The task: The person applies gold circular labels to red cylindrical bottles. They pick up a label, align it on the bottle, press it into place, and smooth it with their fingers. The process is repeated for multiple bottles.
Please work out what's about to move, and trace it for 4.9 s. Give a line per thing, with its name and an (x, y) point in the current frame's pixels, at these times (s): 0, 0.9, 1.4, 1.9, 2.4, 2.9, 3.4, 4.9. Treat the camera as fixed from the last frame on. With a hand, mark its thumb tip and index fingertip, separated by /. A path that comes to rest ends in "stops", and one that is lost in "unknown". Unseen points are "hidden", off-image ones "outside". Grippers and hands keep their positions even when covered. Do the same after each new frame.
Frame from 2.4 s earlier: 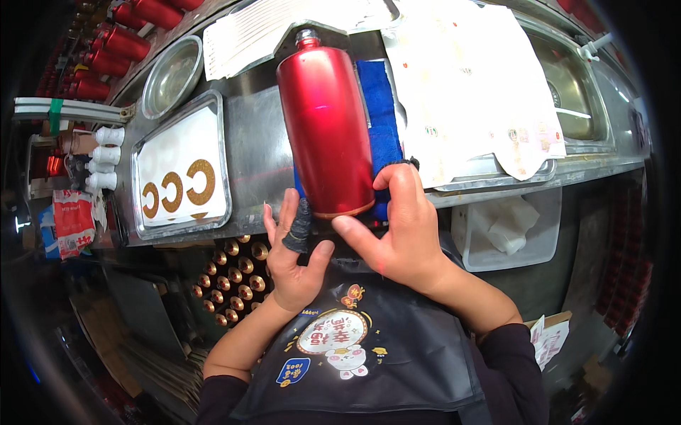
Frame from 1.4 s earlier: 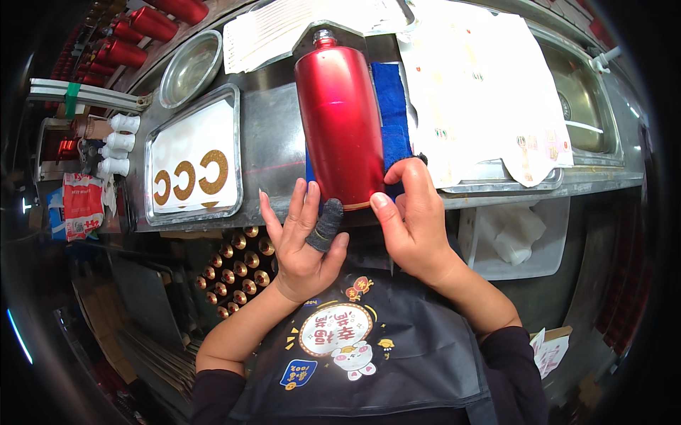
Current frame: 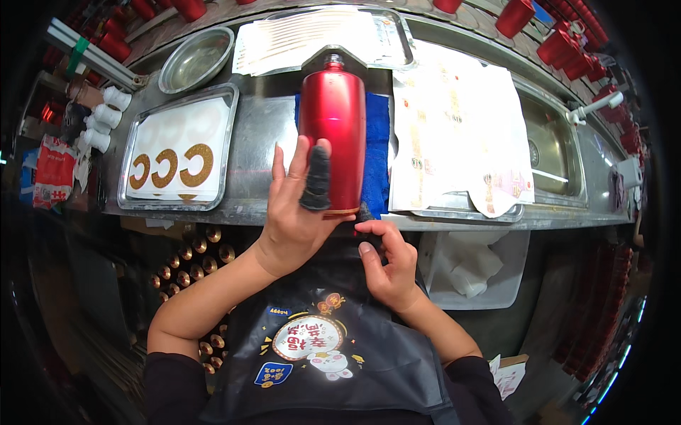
red bottle with gold shoulder: (332, 138) (327, 145) (330, 153) (344, 158) (340, 144) (314, 112) stops
pink and gold decal label: hidden (452, 80) (428, 81) (430, 80) (447, 60) (364, 109) (290, 105) (312, 88)
dark blue scraper: (367, 228) (445, 146) (466, 121) (464, 99) (501, 94) (458, 21) (376, 86) (375, 130)
left hand: (352, 212)/(335, 153) (325, 213)/(314, 160) (329, 222)/(319, 167) (339, 228)/(332, 179) (339, 214)/(334, 163) (332, 106)/(347, 92) (268, 150)/(264, 131) (307, 154)/(277, 100)
right hand: (365, 244)/(362, 226) (317, 272)/(320, 259) (462, 92)/(465, 88) (458, 67)/(458, 65) (476, 39)/(475, 37) (460, 71)/(457, 57) (318, 61)/(317, 59) (328, 121)/(330, 59)

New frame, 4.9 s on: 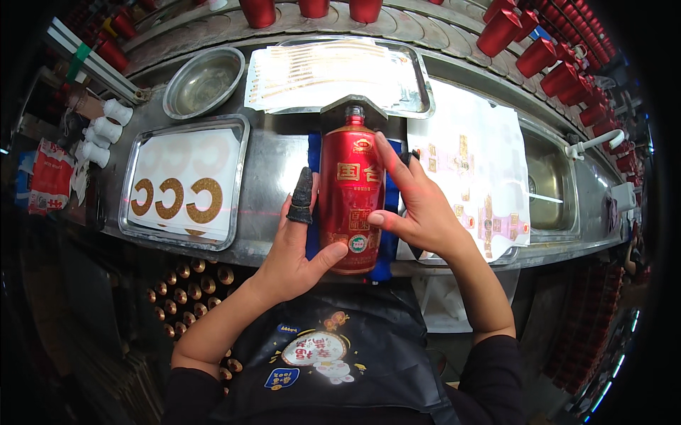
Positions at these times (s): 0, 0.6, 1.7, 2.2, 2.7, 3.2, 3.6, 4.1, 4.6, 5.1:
dark blue scraper: (413, 236) (411, 181) (411, 250) (411, 260) (406, 186) (404, 189) (402, 191) (406, 192) (422, 190) (417, 188)
right hand: (368, 219)/(374, 141) (368, 240)/(373, 169) (366, 225)/(369, 154) (368, 233)/(367, 165) (372, 237)/(370, 174) (370, 245)/(372, 175) (364, 257)/(370, 176) (369, 261)/(376, 175) (376, 251)/(383, 180) (368, 254)/(371, 179)

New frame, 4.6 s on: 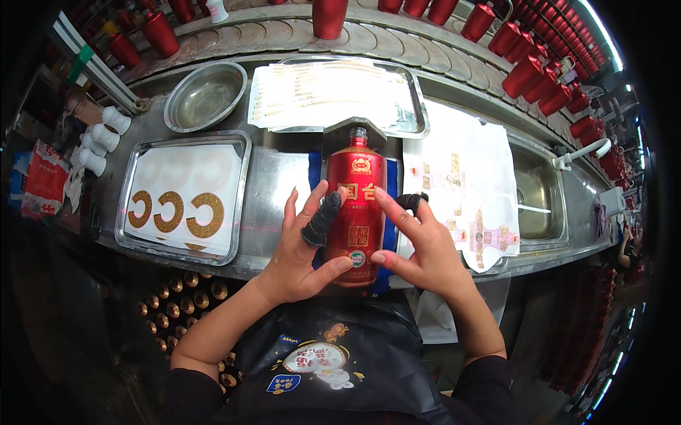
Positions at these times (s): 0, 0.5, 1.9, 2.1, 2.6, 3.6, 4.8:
dark blue scraper: (412, 203) (407, 201) (423, 242) (383, 243) (337, 142) (369, 270) (378, 243)
left hand: (351, 264)/(345, 201) (354, 265)/(349, 201) (359, 281)/(326, 197) (362, 281)/(322, 195) (368, 283)/(327, 200) (329, 247)/(316, 203) (368, 290)/(326, 206)
right hand: (374, 258)/(378, 195) (367, 261)/(368, 194) (421, 242)/(428, 211) (385, 233)/(385, 215) (347, 159)/(331, 136) (369, 282)/(356, 286) (380, 251)/(376, 248)

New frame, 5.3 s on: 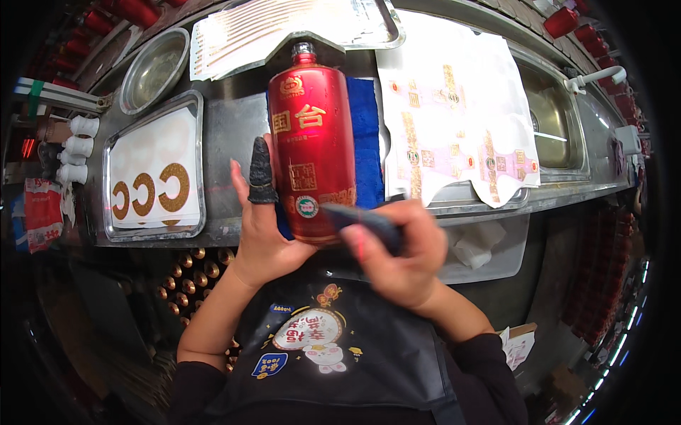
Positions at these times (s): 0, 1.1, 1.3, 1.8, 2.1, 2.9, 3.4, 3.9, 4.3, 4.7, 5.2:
red bottle with gold shoulder: (312, 149) (320, 147) (311, 147) (315, 147) (312, 144) (317, 148) (321, 146) (315, 147) (317, 148) (306, 146) (356, 132)
pink and gold decal label: (300, 147) (314, 144) (328, 141) (344, 147) (347, 183) (348, 165) (347, 145) (334, 144) (305, 149) (294, 153) (348, 129)
dark blue scraper: (362, 224) (342, 164) (377, 113) (357, 212) (347, 241) (360, 115) (333, 224) (362, 126) (393, 197) (396, 197) (432, 184)
left hand: (335, 235)/(280, 149) (341, 223)/(279, 140) (337, 227)/(273, 146) (334, 218)/(288, 151) (335, 218)/(304, 158) (331, 227)/(274, 155) (320, 225)/(274, 160) (347, 229)/(298, 148) (329, 232)/(291, 157) (326, 244)/(301, 153) (322, 28)/(316, 46)
right hand: (353, 220)/(373, 210) (335, 167)/(345, 152) (359, 107)/(378, 101) (365, 224)/(349, 206) (352, 240)/(339, 234) (367, 139)/(370, 125) (331, 222)/(326, 225) (350, 131)/(364, 116) (385, 203)/(396, 204) (388, 190)/(397, 185) (401, 194)/(409, 139)

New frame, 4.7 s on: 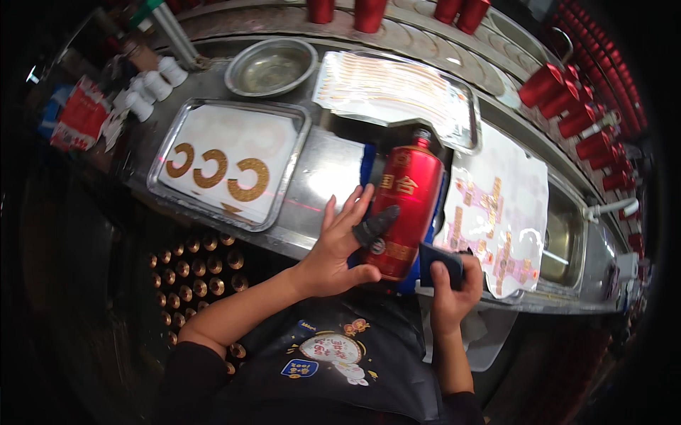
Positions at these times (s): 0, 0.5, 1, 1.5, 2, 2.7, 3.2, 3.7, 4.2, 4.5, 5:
red bottle with gold shoulder: (401, 207) (424, 209) (231, 315) outside (310, 398) hidden hidden hidden hidden hidden hidden
pink and gold decal label: (390, 208) (419, 204) (248, 342) hidden hidden hidden hidden hidden hidden hidden hidden
dark blue scraper: (439, 267) (463, 267) (365, 289) hidden hidden (477, 214) (501, 64) (519, 109) (476, 167) (376, 170) hidden
plain red bottle: hidden hidden hidden hidden hidden (483, 32) (489, 44) (492, 54) (389, 105) (203, 150) (253, 132)
left hand: (387, 283)/(392, 210) (439, 124)/(422, 131) (184, 279)/(183, 262) outside (311, 400)/(313, 402) (210, 169)/(203, 155) (321, 127)/(319, 109) (271, 137)/(271, 121) (324, 137)/(334, 122) (260, 141)/(326, 131) (327, 182)/(283, 134)
right hand: (436, 260)/(443, 259) (437, 266)/(458, 228) (351, 299)/(324, 245) (338, 264)/(327, 258) (335, 252)/(333, 248) (472, 177)/(474, 191) (481, 35)/(510, 40) (532, 73)/(516, 77) (489, 95)/(441, 105) (350, 124)/(344, 113) (283, 186)/(322, 124)

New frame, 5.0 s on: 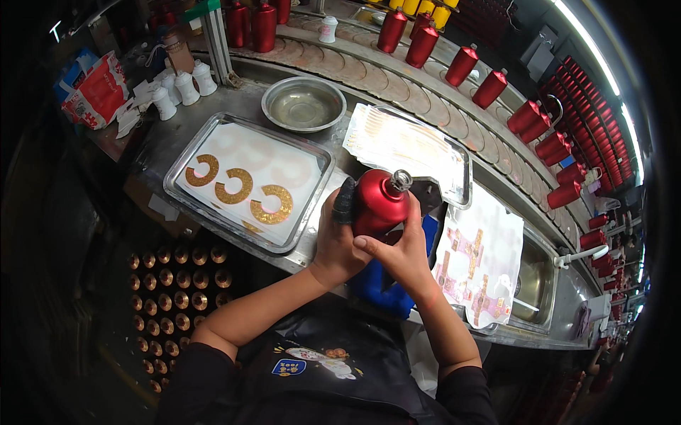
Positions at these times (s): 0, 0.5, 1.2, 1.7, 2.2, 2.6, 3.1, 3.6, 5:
dark blue scraper: hidden hidden hidden (502, 153) (477, 125) (491, 142) (505, 209) (506, 256) hidden
plain red bottle: (379, 205) (358, 214) (374, 204) (457, 47) (450, 73) (460, 81) (464, 65) stops
plain red bottle: (264, 28) (264, 28) (264, 28) (353, 41) (382, 52) (367, 43) (395, 48) (418, 75) (474, 118)
plain red bottle: hidden hidden hidden hidden outside outside outside outside (331, 11)
left hand: (381, 237)/(355, 183) (345, 262)/(328, 207) (311, 107)/(300, 88) (374, 13)/(349, 7) (402, 31)/(384, 29) (384, 27)/(367, 24) (411, 39)/(397, 37) (437, 52)/(424, 49) (342, 3)/(329, 4)
right hand: (355, 241)/(396, 186) (373, 251)/(374, 185) (359, 244)/(374, 181) (487, 107)/(510, 91) (465, 92)/(487, 94) (481, 108)/(509, 105) (516, 173)/(531, 169) (520, 224)/(525, 221) (503, 300)/(512, 298)

